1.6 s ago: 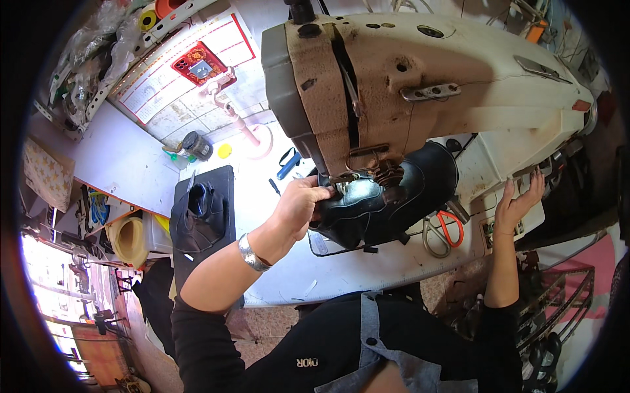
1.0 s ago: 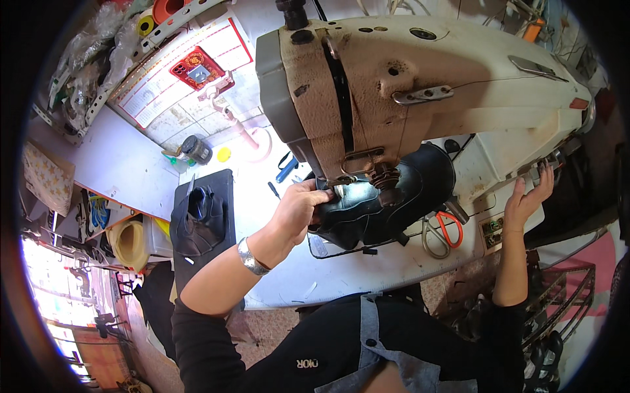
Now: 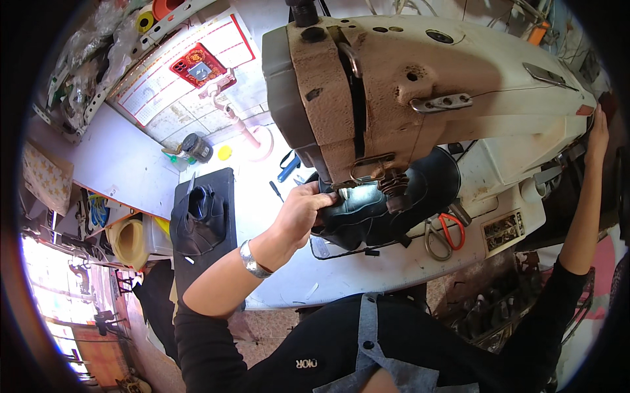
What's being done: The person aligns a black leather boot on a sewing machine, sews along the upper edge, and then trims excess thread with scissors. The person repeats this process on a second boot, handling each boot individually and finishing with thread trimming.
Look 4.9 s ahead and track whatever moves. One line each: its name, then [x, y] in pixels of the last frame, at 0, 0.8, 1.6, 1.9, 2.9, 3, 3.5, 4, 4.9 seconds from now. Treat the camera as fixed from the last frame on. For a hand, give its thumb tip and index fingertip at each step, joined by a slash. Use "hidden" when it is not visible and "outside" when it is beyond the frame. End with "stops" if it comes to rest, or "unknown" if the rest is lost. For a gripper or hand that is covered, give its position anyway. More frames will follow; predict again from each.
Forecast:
right hand: [598, 106]/[598, 100] [591, 150]/[590, 147] [582, 159]/[592, 155] [582, 159]/[592, 153] [575, 158]/[587, 152] [573, 160]/[585, 154] [559, 177]/[566, 167] [526, 187]/[537, 174] [596, 90]/[599, 84]

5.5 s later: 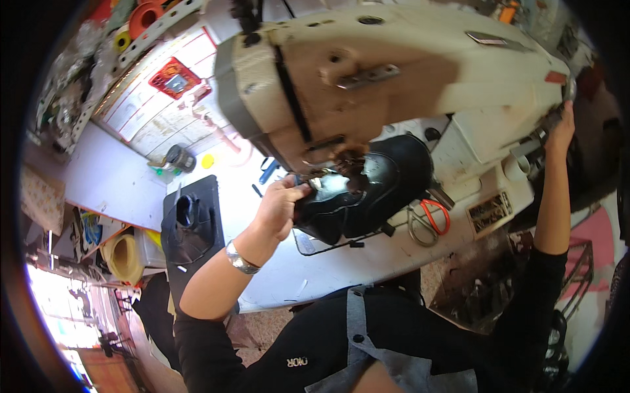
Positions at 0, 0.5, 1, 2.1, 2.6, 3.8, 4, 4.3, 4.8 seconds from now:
black leather boot upper: [364, 195] [354, 197] [349, 197] [339, 208] [337, 208] [366, 198] [367, 194] [370, 195] [360, 197]
small thread snips: hidden hidden [355, 246] [336, 191] [338, 192] [425, 194] hidden hidden hidden
left hand: [307, 184]/[312, 178] [299, 188]/[308, 185] [304, 196]/[314, 192] [303, 185]/[310, 183] [303, 185]/[309, 183] [305, 187]/[315, 184] [306, 186]/[317, 183] [308, 188]/[319, 187] [310, 192]/[326, 189]
right hand: [569, 100]/[561, 97] [368, 246]/[365, 234] [358, 264]/[355, 259] [342, 197]/[355, 194] [348, 197]/[357, 189] [421, 194]/[428, 191] [389, 210]/[392, 197] [393, 217]/[399, 205] [362, 219]/[365, 199]

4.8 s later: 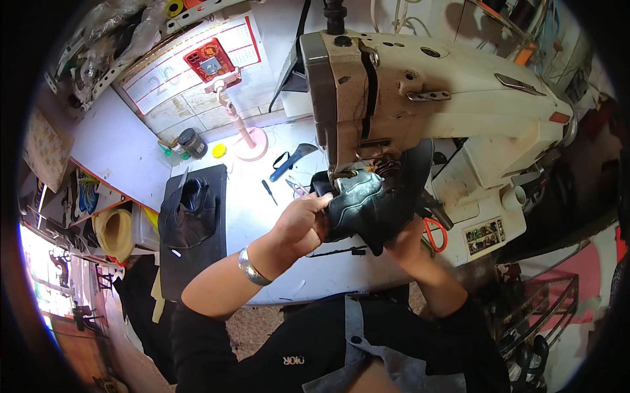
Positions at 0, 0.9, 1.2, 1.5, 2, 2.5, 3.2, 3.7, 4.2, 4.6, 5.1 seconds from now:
left hand: [329, 192]/[343, 193] [328, 198]/[349, 193] [327, 201]/[347, 196] [331, 201]/[347, 198] [329, 201]/[345, 196] [327, 198]/[345, 191] [330, 199]/[346, 194] [330, 204]/[347, 198] [337, 207]/[350, 202] stops
right hand: [372, 225]/[378, 207] [367, 206]/[370, 184] [363, 206]/[365, 185] [361, 204]/[361, 187] [360, 203]/[360, 187] [360, 205]/[357, 188] [362, 201]/[361, 183] [368, 198]/[367, 184] [369, 198]/[370, 183] [364, 197]/[367, 180] [365, 199]/[366, 180]

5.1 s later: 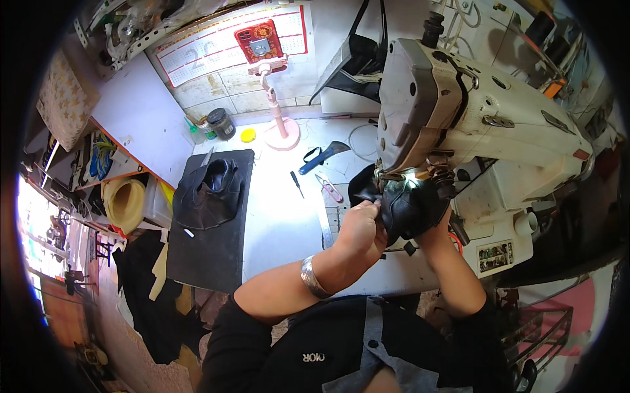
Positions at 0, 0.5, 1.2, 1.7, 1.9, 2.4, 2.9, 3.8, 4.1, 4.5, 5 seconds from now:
black leather boot upper: [404, 206] [406, 206] [408, 208] [411, 212] [406, 215] [390, 211] [376, 206] [344, 218] [324, 233] [328, 242] [325, 250]
small thread snips: hidden hidden hidden hidden hidden [454, 238] [475, 231] [396, 262] [286, 288] [357, 244] [340, 239]
left hand: [373, 204]/[383, 202] [384, 209]/[393, 204] [383, 210]/[391, 203] [384, 210]/[394, 209] [371, 215]/[377, 220] [357, 186]/[359, 189] [347, 198]/[346, 183] [320, 220]/[327, 208] [312, 207]/[325, 197] [313, 206]/[333, 198] [310, 209]/[330, 201]
right hand: [400, 204]/[403, 186] [408, 201]/[412, 183] [409, 202]/[413, 187] [412, 206]/[418, 193] [423, 221]/[431, 209] [443, 237]/[450, 235] [461, 227]/[465, 222] [385, 268]/[380, 244] [299, 290]/[294, 285] [357, 250]/[365, 238] [345, 242]/[355, 238]

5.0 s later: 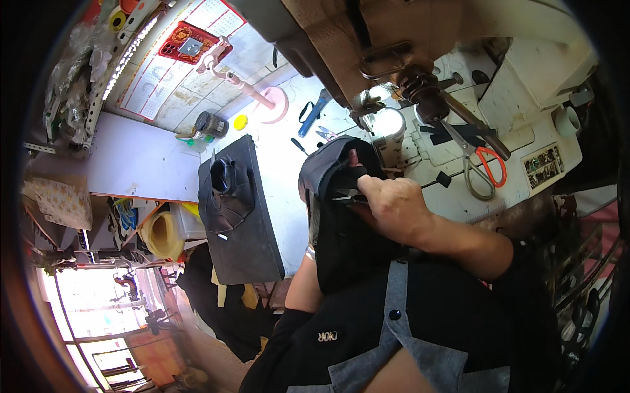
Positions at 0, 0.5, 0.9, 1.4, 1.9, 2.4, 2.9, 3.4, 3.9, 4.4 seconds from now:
black leather boot upper: [345, 211] [345, 215] [345, 216] [348, 212] [344, 212] [351, 209] [328, 203] [347, 215] [288, 215] [318, 222]
small thread snips: [350, 197] [353, 196] [356, 195] [370, 176] [357, 196] [400, 173] [432, 181] [423, 183] [320, 191] hidden
left hand: [313, 174]/[333, 157] [313, 175]/[331, 159] [312, 177]/[330, 161] [311, 175]/[327, 161] [309, 177]/[325, 163] [306, 175]/[321, 162] [304, 187]/[305, 173] [302, 197]/[306, 186] [299, 196]/[319, 184] [308, 201]/[336, 192]
right hand: [358, 200]/[367, 191] [362, 199]/[369, 196] [363, 198]/[369, 190] [375, 188]/[384, 180] [366, 205]/[371, 193] [402, 183]/[409, 168] [425, 193]/[423, 186] [409, 188]/[418, 176] [319, 218]/[289, 170] [350, 194]/[339, 171]

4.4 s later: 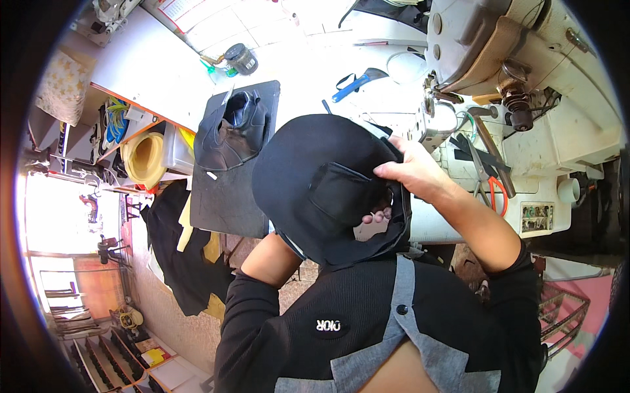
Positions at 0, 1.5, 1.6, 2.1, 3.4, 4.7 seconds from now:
black leather boot upper: [330, 189] [359, 163] [360, 169] [368, 165] [375, 180] [374, 180]
small thread snips: hidden [381, 191] [375, 196] [363, 209] [488, 150] [395, 220]
left hand: [325, 165]/[352, 166] [343, 199]/[335, 173] [345, 202]/[343, 179] [351, 203]/[352, 189] [349, 206]/[357, 200] [351, 214]/[360, 208]
right hand: [379, 171]/[371, 146] [389, 205]/[392, 195] [376, 203]/[379, 197] [385, 196]/[395, 196] [467, 169]/[459, 183] [399, 229]/[411, 217]

